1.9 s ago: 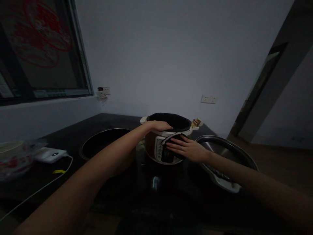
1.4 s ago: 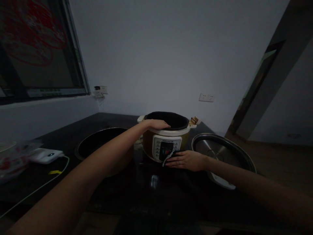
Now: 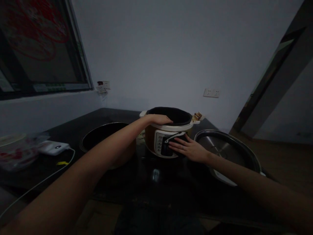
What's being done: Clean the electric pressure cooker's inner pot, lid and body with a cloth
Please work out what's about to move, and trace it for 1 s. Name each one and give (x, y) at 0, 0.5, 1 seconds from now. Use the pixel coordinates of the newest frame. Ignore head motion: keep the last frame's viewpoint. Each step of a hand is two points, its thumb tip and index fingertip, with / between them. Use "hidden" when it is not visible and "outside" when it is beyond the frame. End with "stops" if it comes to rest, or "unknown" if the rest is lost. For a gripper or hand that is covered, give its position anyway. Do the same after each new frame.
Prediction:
black and white cleaning cloth: (177, 141) (169, 153) (147, 128)
right hand: (184, 151)/(170, 148) (179, 162)/(165, 160) (144, 138)/(142, 132)

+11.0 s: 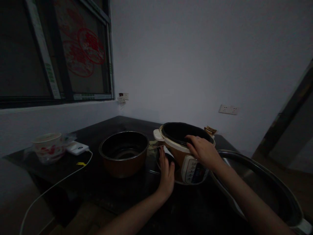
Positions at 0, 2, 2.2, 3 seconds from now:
black and white cleaning cloth: (166, 157) (162, 154) (157, 139) (155, 142)
left hand: (172, 161)/(163, 148) (163, 156)/(160, 147) (158, 141)/(159, 134) (156, 140)/(162, 139)
right hand: (187, 144)/(185, 138) (188, 150)/(188, 151) stops

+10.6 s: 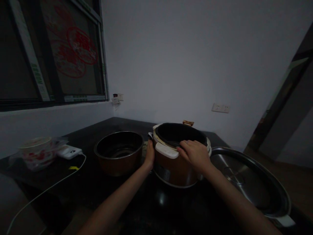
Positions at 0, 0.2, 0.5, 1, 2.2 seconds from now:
brown and white pressure cooker body: (180, 155) (181, 155) (180, 155) (175, 151) (173, 148)
black and white cleaning cloth: hidden hidden (163, 166) (158, 165) (190, 196)
right hand: (178, 147)/(181, 149) (177, 146)/(181, 148) (175, 145)/(178, 148) (162, 140)/(166, 142) (193, 207)/(187, 186)

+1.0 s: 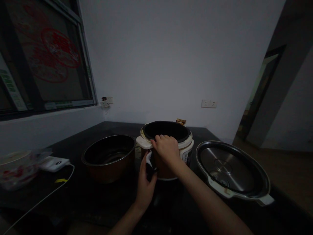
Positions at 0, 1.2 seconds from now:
black and white cleaning cloth: (150, 166) (181, 192)
left hand: (155, 170)/(149, 155) (174, 188)/(179, 172)
right hand: (152, 140)/(157, 142) (183, 203)/(179, 182)

